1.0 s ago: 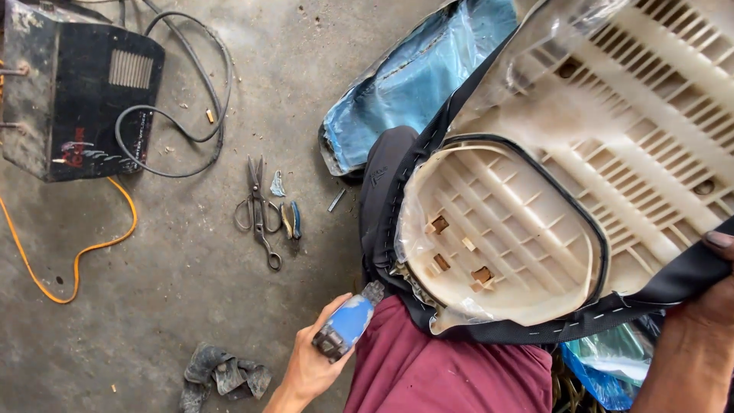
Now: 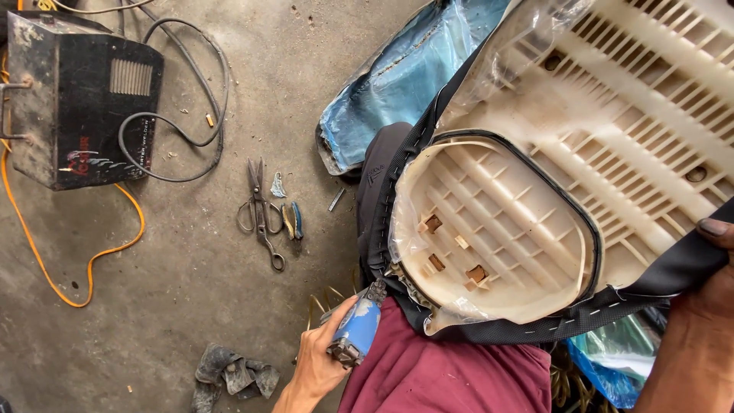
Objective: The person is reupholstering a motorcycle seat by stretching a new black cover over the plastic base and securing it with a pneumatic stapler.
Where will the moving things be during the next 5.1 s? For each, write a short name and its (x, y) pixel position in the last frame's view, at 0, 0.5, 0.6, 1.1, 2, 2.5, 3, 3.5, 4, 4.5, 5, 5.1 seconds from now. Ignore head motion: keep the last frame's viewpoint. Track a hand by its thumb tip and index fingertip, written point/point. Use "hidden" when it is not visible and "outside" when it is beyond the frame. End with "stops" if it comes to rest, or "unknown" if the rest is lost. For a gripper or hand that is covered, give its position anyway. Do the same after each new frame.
blue pneumatic stapler: (357, 327) (377, 303) (380, 301) (325, 325) (361, 304) (370, 293) (345, 324) (363, 305) (319, 312) (333, 321) (354, 309) (362, 313)
motorcycle seat with cream plastic base and black cover: (576, 170) (566, 161) (568, 160) (568, 159) (562, 163) (566, 157) (566, 161) (569, 172) (570, 162) (571, 167) (583, 187) (583, 190)
left hand: (356, 346)/(353, 297) (372, 321)/(368, 274) (377, 316)/(370, 269) (339, 344)/(326, 300) (367, 317)/(359, 278) (361, 309)/(364, 272) (348, 342)/(343, 301) (362, 318)/(364, 279) (330, 328)/(328, 296) (339, 336)/(338, 297) (355, 327)/(364, 290) (357, 328)/(368, 291)
right hand: (706, 229)/(699, 190) (700, 248)/(694, 194) (701, 256)/(687, 203) (699, 242)/(707, 177) (687, 243)/(703, 184) (689, 236)/(712, 179) (662, 235)/(665, 202) (670, 252)/(672, 220) (661, 233)/(666, 187) (657, 249)/(655, 224) (661, 271)/(668, 236) (662, 273)/(673, 234)

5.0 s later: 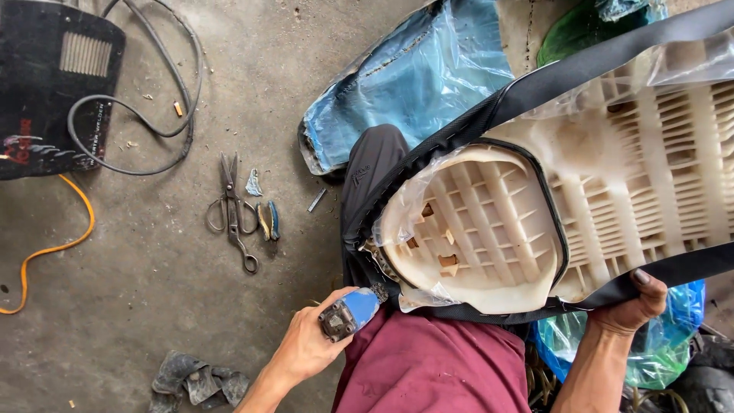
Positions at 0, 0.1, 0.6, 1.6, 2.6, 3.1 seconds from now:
blue pneumatic stapler: (350, 313) (357, 316) (376, 311) (295, 317) (259, 332) (259, 332)
motorcycle seat with cream plastic base and black cover: (570, 195) (570, 198) (567, 204) (601, 181) (558, 317) (490, 335)
left hand: (354, 332)/(362, 294) (355, 333)/(365, 294) (368, 326)/(379, 284) (295, 302)/(296, 303) (369, 410)/(367, 373) outside/(336, 403)
right hand: (640, 274)/(644, 242) (640, 276)/(648, 241) (637, 288)/(647, 248) (639, 266)/(645, 230) (654, 372)/(631, 357) unknown

